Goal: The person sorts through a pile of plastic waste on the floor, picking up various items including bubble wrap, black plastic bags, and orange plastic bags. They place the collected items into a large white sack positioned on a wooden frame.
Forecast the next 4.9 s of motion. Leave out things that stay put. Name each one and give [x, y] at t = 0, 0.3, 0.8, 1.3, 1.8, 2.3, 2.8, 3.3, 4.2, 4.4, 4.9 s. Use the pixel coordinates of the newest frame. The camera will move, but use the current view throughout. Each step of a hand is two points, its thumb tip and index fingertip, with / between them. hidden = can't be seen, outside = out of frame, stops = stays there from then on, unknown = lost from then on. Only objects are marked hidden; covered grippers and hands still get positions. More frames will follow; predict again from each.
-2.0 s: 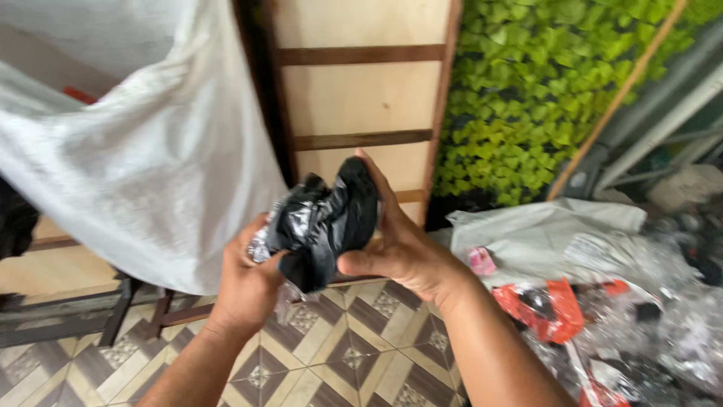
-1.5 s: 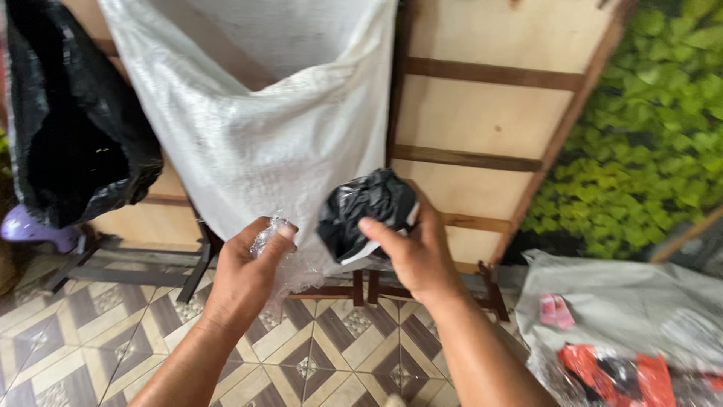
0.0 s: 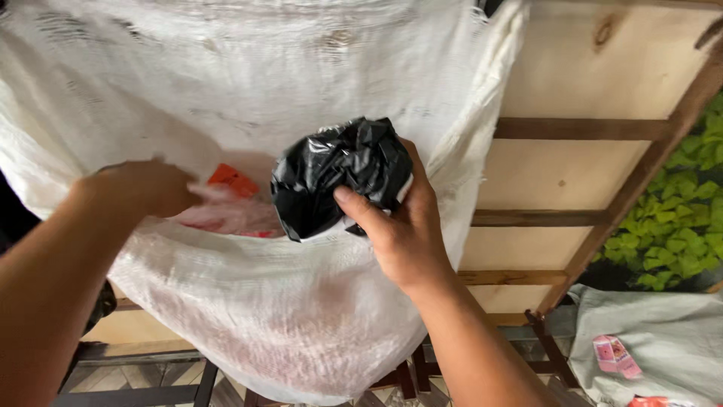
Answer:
crumpled clear plastic wrap: [226, 208] [205, 204] [205, 204] hidden hidden hidden hidden hidden hidden hidden hidden
black plastic bag: [339, 177] [256, 115] [262, 179] [266, 221] hidden hidden hidden hidden hidden hidden hidden
left hand: [206, 173]/[194, 141] [254, 285]/[248, 268] [254, 293]/[260, 266] [285, 244]/[281, 213] [475, 232]/[474, 200] outside outside outside outside outside outside
right hand: [341, 191]/[359, 143] [260, 133]/[319, 73] [199, 228]/[216, 231] [294, 180]/[273, 156] [514, 234]/[524, 198] outside outside outside outside outside outside

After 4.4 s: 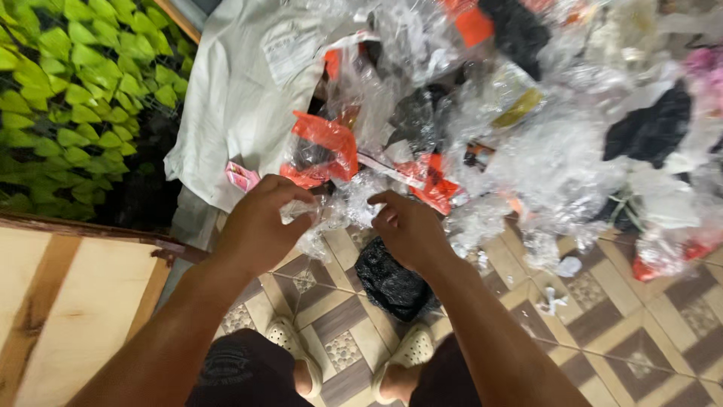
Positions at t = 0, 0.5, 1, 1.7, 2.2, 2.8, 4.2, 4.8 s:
clear plastic wad with printed white label: hidden [315, 240] [300, 234] [298, 225] [299, 238] [311, 240] [296, 226] [237, 185]
clear plastic film: [364, 201] [364, 201] [364, 201] [364, 201] [364, 201] [366, 219] [393, 228] [429, 224]
left hand: [310, 220]/[308, 203] [305, 236]/[301, 226] [306, 251]/[298, 214] [303, 221]/[289, 200] [298, 238]/[295, 208] [305, 244]/[305, 214] [288, 216]/[274, 198] [239, 183]/[230, 141]
right hand: [376, 222]/[373, 201] [325, 277]/[319, 263] [312, 242]/[306, 232] [315, 202]/[314, 194] [344, 240]/[340, 232] [357, 250]/[351, 239] [421, 223]/[421, 212] [435, 212]/[441, 189]

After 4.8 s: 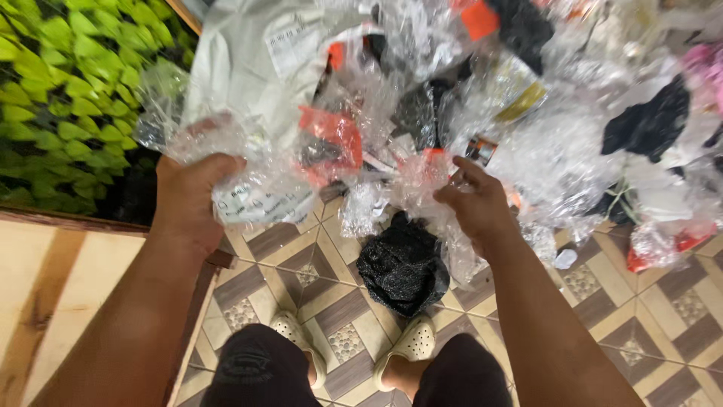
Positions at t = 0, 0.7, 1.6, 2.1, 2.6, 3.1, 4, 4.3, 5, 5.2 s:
clear plastic wad with printed white label: [232, 164] outside hidden hidden hidden hidden hidden hidden hidden hidden
clear plastic film: [435, 203] [685, 34] hidden hidden hidden hidden hidden hidden hidden hidden
left hand: [234, 162]/[223, 119] [80, 35]/outside outside unknown
right hand: [440, 194]/[446, 170] [456, 137]/[474, 136] outside unknown

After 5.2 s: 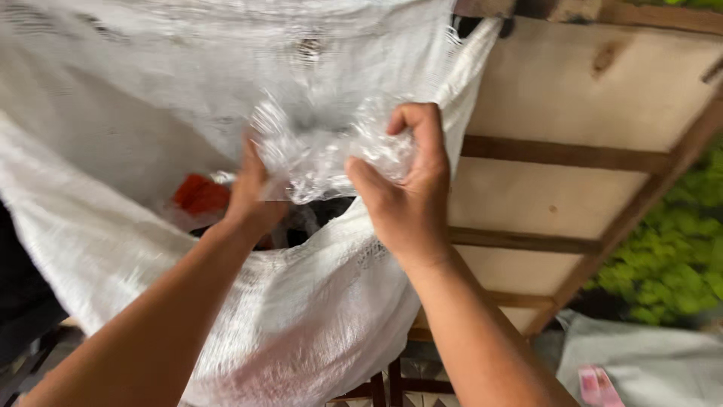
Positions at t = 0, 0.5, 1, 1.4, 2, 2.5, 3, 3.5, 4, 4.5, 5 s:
clear plastic wad with printed white label: [282, 141] [258, 179] [192, 175] hidden hidden hidden hidden hidden hidden hidden hidden
clear plastic film: [361, 147] [228, 96] [146, 119] [146, 119] hidden hidden hidden hidden hidden hidden hidden
left hand: [295, 163]/[241, 124] [268, 193]/[251, 162] [206, 250]/[230, 223] [220, 157]/[219, 144] [498, 323]/[510, 305] outside outside outside outside outside outside
right hand: [356, 160]/[390, 144] [282, 131]/[286, 93] [298, 180]/[313, 169] [277, 136]/[278, 113] [557, 354]/[576, 335] outside outside unknown

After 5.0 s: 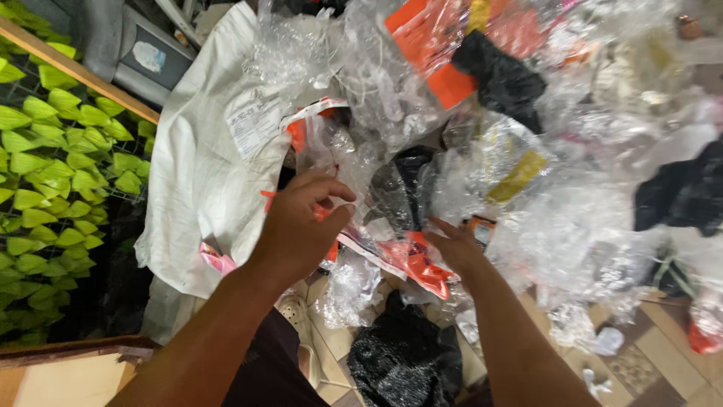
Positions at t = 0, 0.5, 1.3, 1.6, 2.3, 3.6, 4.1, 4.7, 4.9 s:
bubble wrap piece: [463, 198] [373, 163] [306, 195] [291, 205] outside hidden hidden hidden hidden
clear bag with white and red strip: [390, 226] [390, 226] [395, 226] [424, 278] outside hidden hidden hidden hidden
left hand: [349, 212]/[349, 199] [385, 254]/[333, 125] [290, 207]/[286, 150] [282, 187]/[285, 166] unknown
right hand: [427, 232]/[435, 218] [412, 193]/[406, 187] [421, 227]/[426, 211] [456, 200]/[461, 189] unknown

